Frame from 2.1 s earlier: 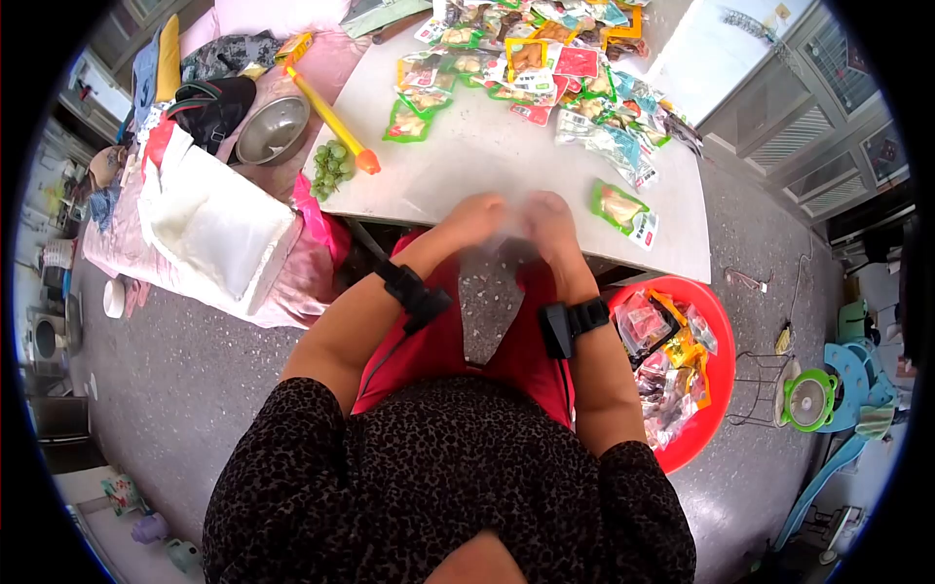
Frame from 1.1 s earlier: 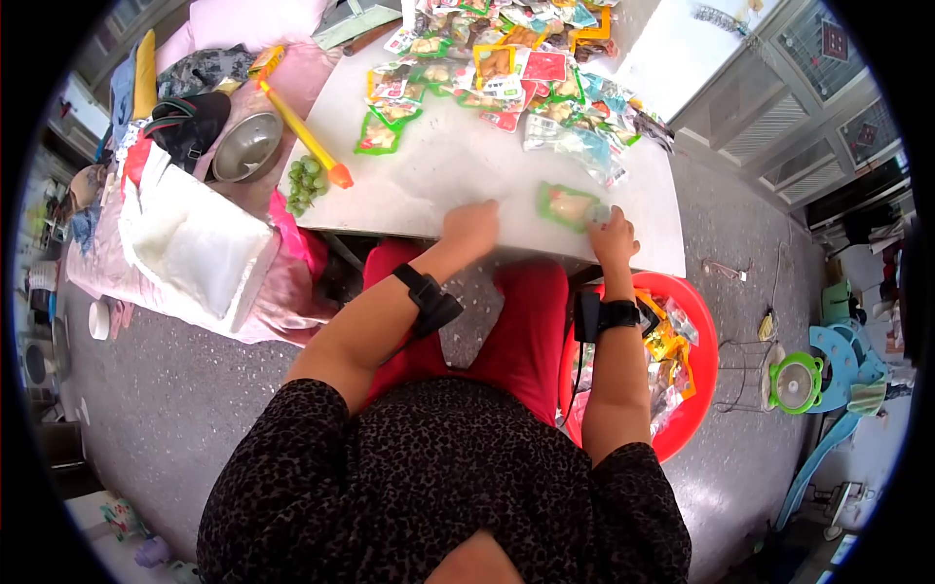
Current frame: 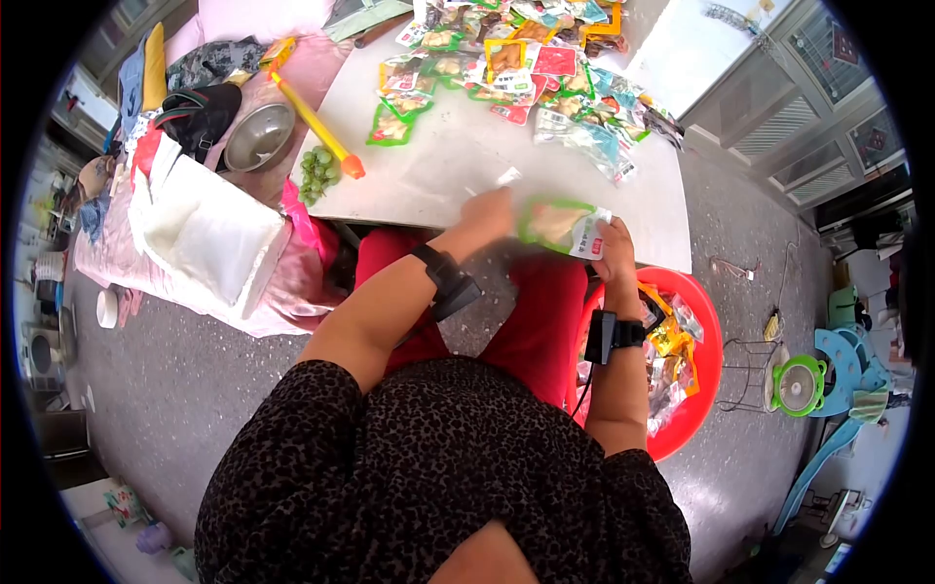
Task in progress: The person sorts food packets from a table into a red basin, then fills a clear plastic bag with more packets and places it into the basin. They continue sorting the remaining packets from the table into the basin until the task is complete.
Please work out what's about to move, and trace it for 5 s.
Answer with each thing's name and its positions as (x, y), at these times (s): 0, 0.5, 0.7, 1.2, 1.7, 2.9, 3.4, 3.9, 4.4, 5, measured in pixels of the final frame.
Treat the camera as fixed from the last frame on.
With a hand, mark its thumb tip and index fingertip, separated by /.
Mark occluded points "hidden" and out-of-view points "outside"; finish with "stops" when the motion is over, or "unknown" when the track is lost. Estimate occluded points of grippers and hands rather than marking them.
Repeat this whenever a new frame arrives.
clear plastic zip bag: (465, 175) (467, 175) (474, 175) (468, 181) (472, 186) (483, 189) (481, 186) (485, 191) stops
green and white food packet: (564, 228) (554, 218) (532, 206) (491, 192) (484, 184) stops
green and white food packet: (392, 123) (392, 123) (392, 123) (392, 123) (392, 123) (497, 143) (559, 235) (572, 234) (563, 234) (535, 216)
left hand: (509, 207)/(504, 206) (510, 210)/(511, 203) (515, 208)/(524, 198) (514, 221)/(514, 218) (502, 185)/(497, 181) (462, 178)/(462, 162) (504, 243)/(502, 217) (512, 233)/(510, 213) (512, 219)/(509, 228) (524, 226)/(520, 226)
right hand: (601, 220)/(595, 215) (585, 213)/(580, 207) (558, 209)/(555, 203) (536, 211)/(534, 215) (543, 204)/(541, 198) (566, 189)/(556, 187) (590, 242)/(586, 228) (594, 248)/(594, 237) (584, 244)/(582, 234) (550, 222)/(545, 208)

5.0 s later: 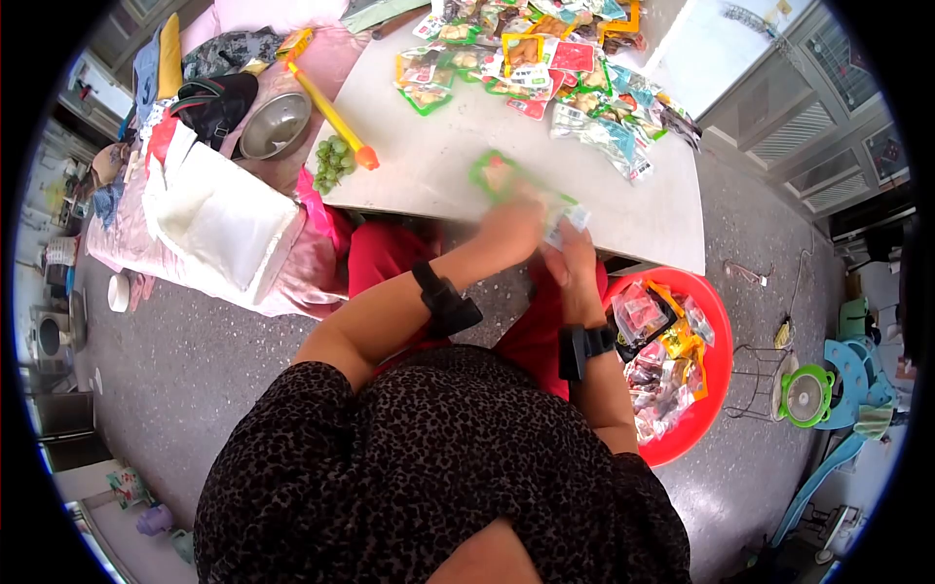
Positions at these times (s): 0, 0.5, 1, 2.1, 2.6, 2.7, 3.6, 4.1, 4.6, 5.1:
clear plastic zip bag: (504, 187) (497, 193) (493, 190) (490, 181) (492, 178) (493, 177) (498, 181) (489, 186) (482, 186) (474, 192)
green and white food packet: (549, 210) (491, 202) (493, 198) (484, 180) (484, 178) (487, 177) (494, 183) (480, 190) (474, 191) (465, 198)
green and white food packet: hidden hidden hidden hidden hidden hidden hidden (652, 130) (677, 154) (576, 218)
left hand: (537, 220)/(533, 221) (534, 232)/(530, 232) (505, 170)/(497, 166) (443, 135)/(439, 133) (478, 71)/(486, 54) (485, 67)/(490, 42) (516, 154)/(517, 130) (506, 209)/(512, 181) (502, 215)/(505, 183) (522, 228)/(530, 213)
right hand: (564, 217)/(559, 203) (544, 222)/(539, 226) (534, 204)/(528, 202) (555, 197)/(553, 191) (557, 199)/(556, 192) (556, 199)/(555, 192) (662, 161)/(665, 155) (648, 137)/(659, 138) (697, 169)/(705, 163) (617, 225)/(622, 216)

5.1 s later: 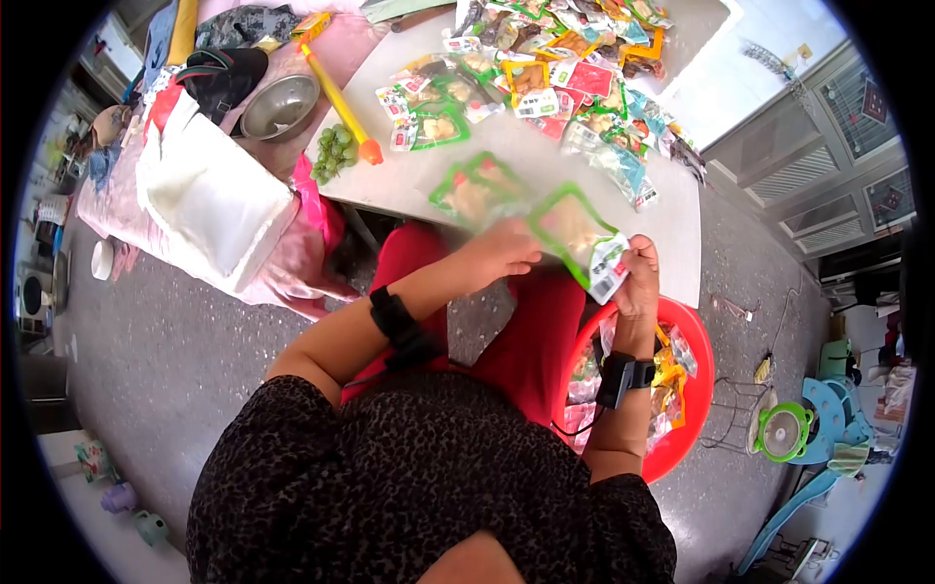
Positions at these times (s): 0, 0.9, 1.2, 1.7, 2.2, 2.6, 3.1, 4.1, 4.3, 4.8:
clear plastic zip bag: (479, 197) (479, 197) (479, 197) (479, 197) (486, 201) (489, 203) (490, 204) (498, 211) (501, 212) (572, 285)
green and white food packet: (497, 181) (497, 181) (497, 181) (497, 181) (503, 185) (505, 185) (505, 186) (513, 197) (518, 201) hidden
green and white food packet: (583, 241) (567, 312) (573, 332) (575, 262) (591, 258) (569, 246) (561, 237) (498, 198) (501, 200) (554, 277)
left hand: (528, 245)/(536, 230) (536, 273)/(556, 266) (541, 292)/(561, 284) (562, 281)/(560, 265) (525, 233)/(521, 232) (527, 233)/(525, 229) (530, 242)/(527, 237) (517, 275)/(535, 249) (508, 261)/(526, 244) (535, 252)/(546, 242)
right hand: (624, 252)/(630, 244) (613, 289)/(627, 254) (592, 295)/(579, 262) (613, 282)/(607, 266) (615, 281)/(611, 287) (594, 266)/(591, 272) (582, 254)/(582, 255) (550, 245)/(544, 243) (558, 253)/(555, 247) (583, 274)/(596, 254)

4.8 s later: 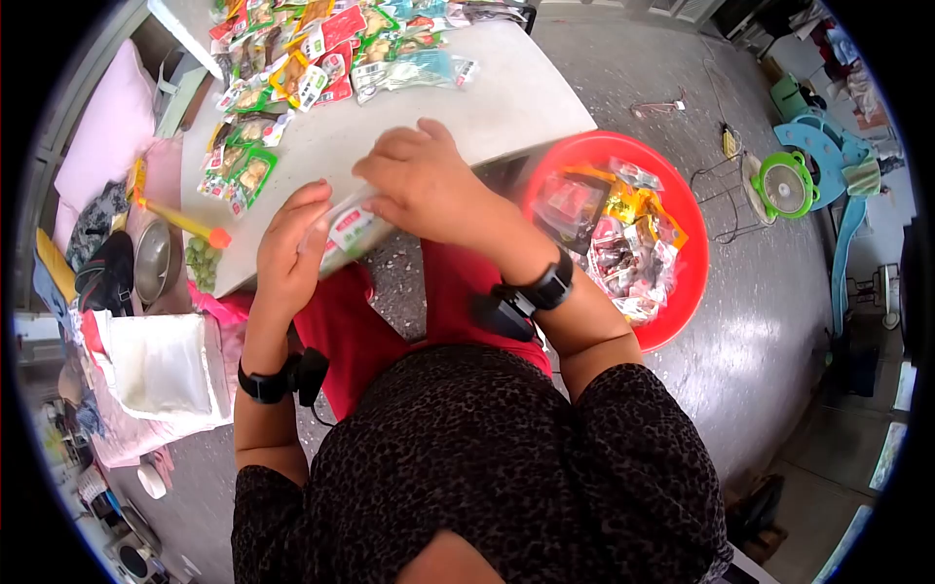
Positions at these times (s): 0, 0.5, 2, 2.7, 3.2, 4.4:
clear plastic zip bag: (351, 226) (527, 196) (518, 203) stops
green and white food packet: (355, 226) (527, 196) hidden hidden hidden hidden
clear plastic zip bag: hidden hidden hidden hidden (177, 371) (300, 277)
left hand: (322, 222)/(327, 205) (369, 247)/(377, 235) (300, 285)/(301, 278) (188, 378)/(188, 381) (190, 369)/(190, 372) (256, 270)/(261, 257)
right hand: (380, 200)/(370, 175) (570, 197)/(574, 195) (438, 210)/(435, 200) (418, 231)/(413, 223) (419, 231)/(414, 222) (360, 203)/(361, 208)

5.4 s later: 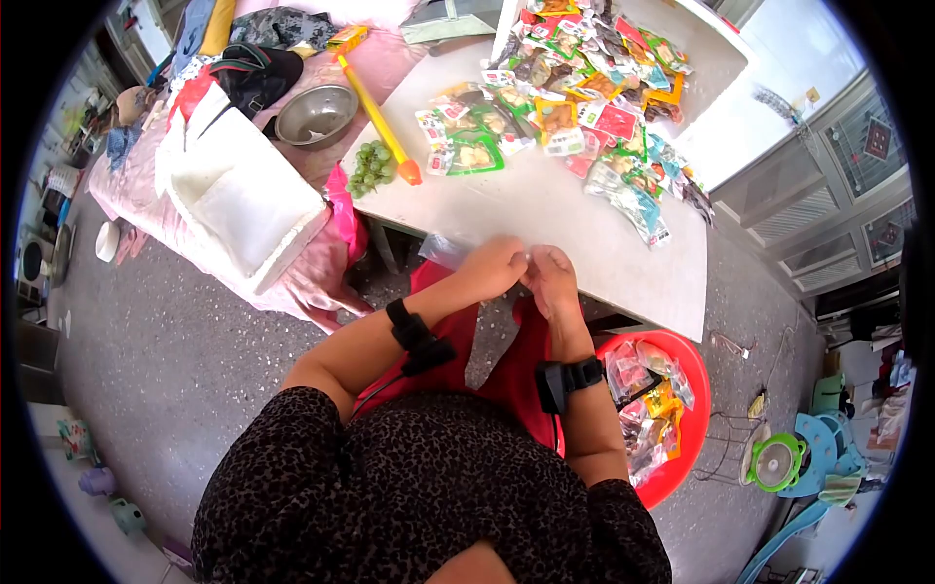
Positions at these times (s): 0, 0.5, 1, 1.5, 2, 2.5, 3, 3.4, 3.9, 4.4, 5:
clear plastic zip bag: (470, 260) (515, 233) (567, 257) (574, 265) (591, 262) (550, 251) (542, 273) (530, 261) (502, 200) (477, 202) (463, 208)
green packet of round snacks: (467, 155) (467, 155) (467, 155) (536, 192) (563, 202) (567, 198) stops
dark snack packet with red-white label: hidden hidden hidden (511, 145) (517, 148) (516, 167) stops
left hand: (522, 258)/(516, 258) (503, 156)/(501, 146) (489, 124)/(472, 101) (529, 166)/(511, 140) (550, 176)/(537, 160) (561, 255)/(554, 234) (544, 258)/(536, 260) (529, 278)/(530, 258) (480, 214)/(487, 197) (500, 233)/(494, 230) (512, 230)/(508, 225)
right hand: (538, 248)/(532, 251) (578, 252)/(573, 255) (624, 276)/(620, 277) (633, 287)/(627, 286) (653, 267)/(642, 264) (581, 232)/(569, 237) (569, 251)/(558, 258) (537, 260)/(532, 261) (512, 213)/(501, 212) (544, 225)/(546, 209) (596, 215)/(595, 210)

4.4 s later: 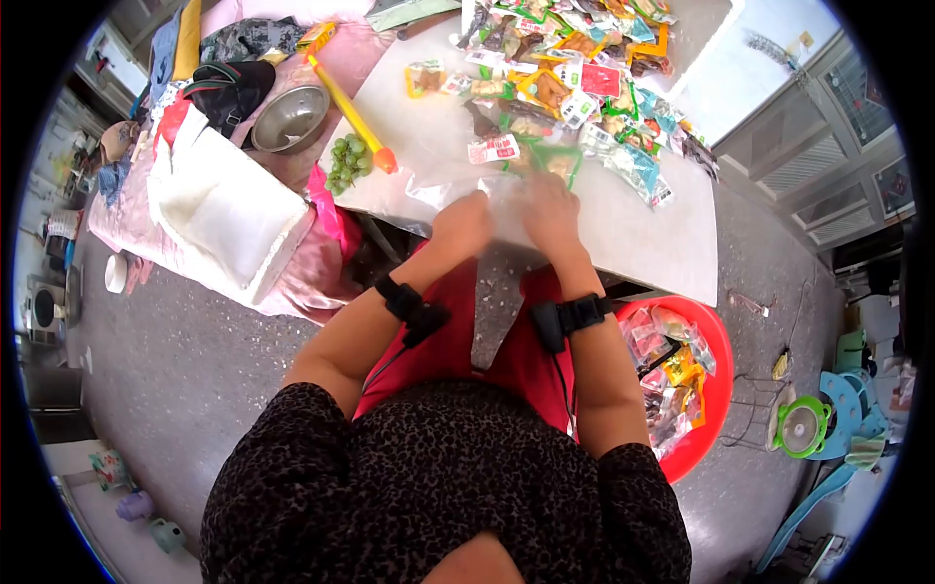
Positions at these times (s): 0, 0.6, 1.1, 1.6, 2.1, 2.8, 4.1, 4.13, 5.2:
clear plastic zip bag: (456, 182) (442, 190) (479, 192) (483, 195) (473, 196) (481, 200) (468, 190) stops
green packet of round snacks: (552, 165) (557, 171) (552, 229) (540, 231) (519, 224) (487, 204) (472, 186) stops
green packet of round snacks: hidden hidden (569, 180) (569, 180) (569, 180) (569, 180) (565, 166) (564, 168) (539, 224)
left hand: (484, 211)/(478, 209) (496, 207)/(492, 202) (515, 215)/(511, 209) (530, 228)/(531, 222) (519, 234)/(518, 233) (523, 243)/(524, 241) (505, 236)/(501, 233) (505, 236)/(500, 233) (501, 210)/(501, 209)
right hand: (530, 198)/(531, 179) (585, 181)/(583, 175) (581, 227)/(574, 217) (565, 224)/(559, 214) (547, 236)/(545, 238) (530, 218)/(528, 223) (583, 194)/(583, 183) (586, 193)/(586, 183) (559, 252)/(552, 232)

